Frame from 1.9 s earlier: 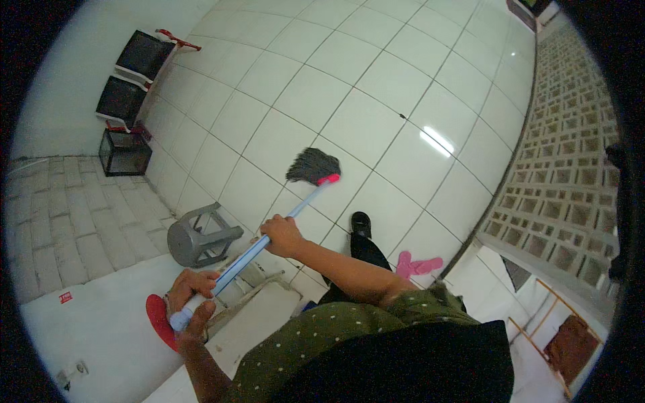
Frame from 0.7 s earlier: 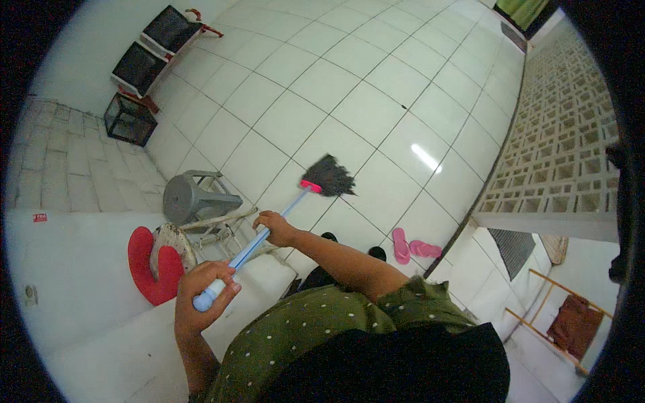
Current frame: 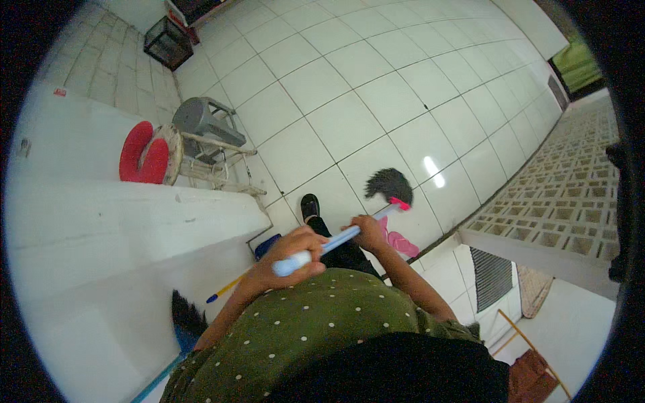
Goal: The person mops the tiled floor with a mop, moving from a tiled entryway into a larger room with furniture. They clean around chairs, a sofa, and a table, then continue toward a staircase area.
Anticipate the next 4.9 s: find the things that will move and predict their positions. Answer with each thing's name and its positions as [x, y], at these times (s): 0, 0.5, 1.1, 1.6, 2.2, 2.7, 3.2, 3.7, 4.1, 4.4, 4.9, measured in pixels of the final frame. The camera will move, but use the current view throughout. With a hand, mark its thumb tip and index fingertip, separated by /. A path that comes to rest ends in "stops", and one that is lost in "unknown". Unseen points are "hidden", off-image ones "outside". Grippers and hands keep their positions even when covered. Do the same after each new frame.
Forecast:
mop with light blue handle: [353, 232] [351, 243] [288, 273] [333, 277] [298, 320] [316, 306] [317, 306] [283, 317] [245, 330] [254, 338] [300, 361]
left hand: [321, 267]/[314, 257] [318, 297]/[318, 282] [289, 340]/[273, 336] [307, 337]/[298, 332] [286, 387]/[279, 377] [297, 364]/[277, 346] [319, 368]/[299, 351] [280, 377]/[263, 375] [242, 398]/[229, 388] outside/[246, 397] outside
right hand: [343, 230]/[356, 231] [346, 231]/[358, 235] [288, 276]/[288, 263] [343, 269]/[344, 262] [303, 294]/[312, 289] [318, 290]/[324, 283] [315, 290]/[324, 284] [286, 291]/[292, 288] [252, 304]/[258, 299] [258, 315]/[268, 310] [300, 337]/[310, 334]

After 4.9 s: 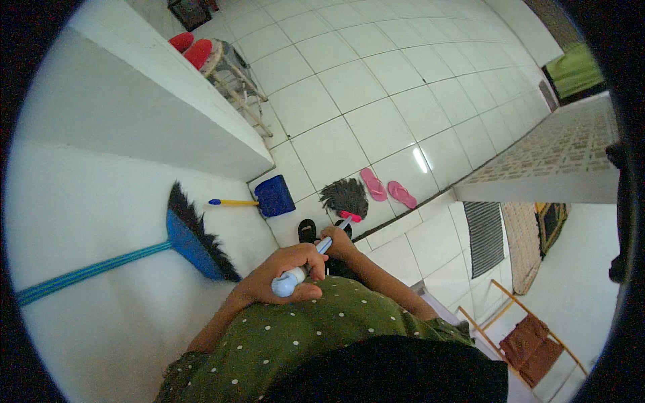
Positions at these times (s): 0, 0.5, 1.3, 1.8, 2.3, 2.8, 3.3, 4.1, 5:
mop with light blue handle: [326, 244] [303, 238] [321, 258] [326, 263] [319, 266] [309, 309] [279, 331] [276, 332] [240, 367]
left hand: [322, 292]/[317, 277] [278, 266]/[262, 264] [318, 314]/[296, 307] [323, 327]/[303, 319] [329, 327]/[305, 318] [307, 367]/[293, 361] [268, 378]/[259, 373] [267, 381]/[258, 375] outside/[224, 400]
right hand: [314, 243]/[325, 241] [308, 248]/[308, 240] [318, 254]/[323, 249] [318, 258]/[324, 254] [320, 248]/[321, 242] [312, 277]/[320, 268] [277, 305]/[289, 303] [272, 307]/[280, 305] [238, 339]/[246, 340]

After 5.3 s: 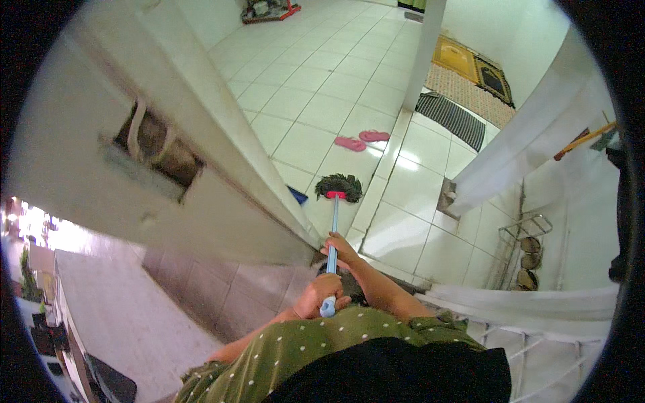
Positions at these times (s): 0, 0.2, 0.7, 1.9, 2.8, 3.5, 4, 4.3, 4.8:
mop with light blue handle: [333, 252] [328, 232] [323, 247] [312, 342] [302, 316] [245, 377] [237, 381] [240, 349] [237, 349]
left hand: [348, 297]/[337, 295] [341, 273]/[329, 269] [325, 304]/[316, 285] [273, 385]/[276, 372] [251, 338]/[257, 331] [207, 383]/[216, 382] [209, 383]/[214, 385] [186, 358]/[189, 359] [182, 369]/[188, 368]
right hand: [322, 245]/[326, 242] [322, 234]/[324, 227] [308, 247]/[316, 245] [310, 319]/[319, 320] [311, 292]/[313, 297] [260, 356]/[260, 361] [249, 363]/[252, 367] [257, 320]/[263, 324] [253, 320]/[263, 323]

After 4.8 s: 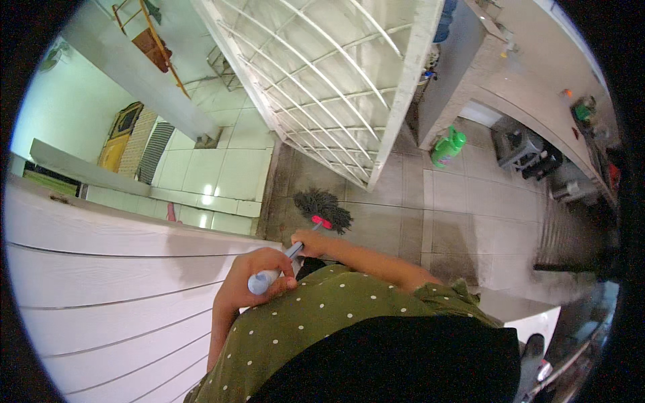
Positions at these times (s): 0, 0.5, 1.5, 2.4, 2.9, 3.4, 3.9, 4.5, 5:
mop with light blue handle: [295, 249] [370, 250] [312, 276] [303, 384] [326, 400] outside outside outside outside
left hand: [294, 285]/[286, 277] [347, 257]/[343, 254] [284, 302]/[279, 301] outside outside outside outside outside outside
right hand: [292, 257]/[294, 247] [361, 261]/[368, 255] [309, 265]/[317, 263] [299, 364]/[304, 359] [326, 384]/[326, 376] [266, 392]/[266, 389] [244, 400]/[241, 393] outside/[301, 400] outside/[299, 402]

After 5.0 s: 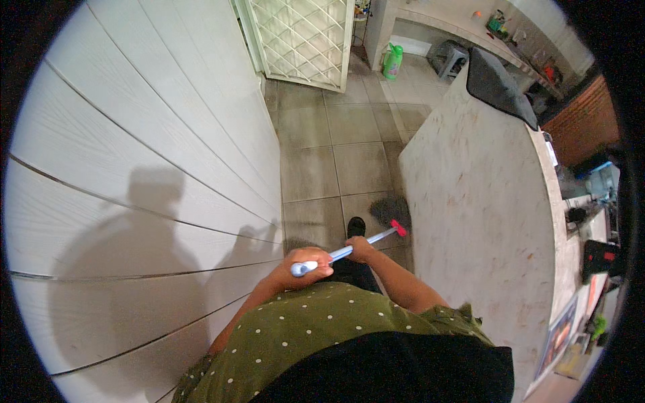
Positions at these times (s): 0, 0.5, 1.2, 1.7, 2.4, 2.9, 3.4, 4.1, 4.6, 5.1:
mop with light blue handle: [347, 251] [272, 291] [376, 353] [371, 374] outside outside outside outside outside outside
left hand: [328, 272]/[320, 269] [276, 335]/[265, 338] [380, 395]/[372, 394] outside outside outside outside outside outside outside
right hand: [343, 257]/[345, 250] [268, 298]/[267, 285] [364, 344]/[365, 337] [365, 361]/[365, 355] outside outside/[348, 401] outside/[336, 402] outside outside outside

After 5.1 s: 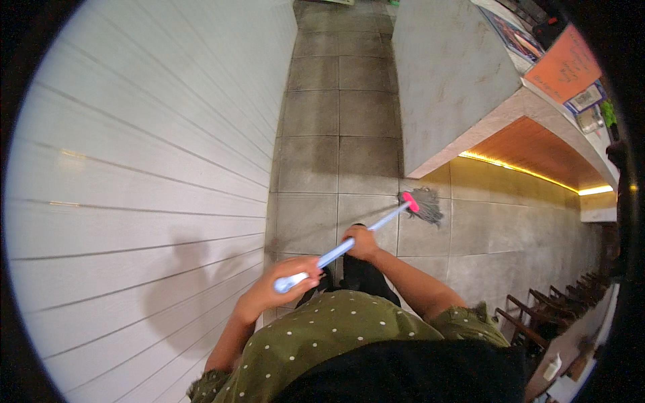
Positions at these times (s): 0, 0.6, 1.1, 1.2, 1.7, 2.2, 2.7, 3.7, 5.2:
mop with light blue handle: [347, 245] [240, 300] [264, 315] [283, 327] [381, 368] [357, 381] [260, 399] [368, 391] outside
left hand: [315, 285]/[315, 279] [231, 353]/[224, 351] [237, 367]/[234, 362] [256, 377]/[251, 372] outside/[364, 402] outside outside outside outside
right hand: [344, 249]/[346, 243] [248, 298]/[244, 290] [272, 308]/[276, 302] [290, 315]/[294, 309] [378, 351]/[385, 343] [359, 358]/[360, 351] [264, 376]/[261, 371] [366, 370]/[371, 368] outside

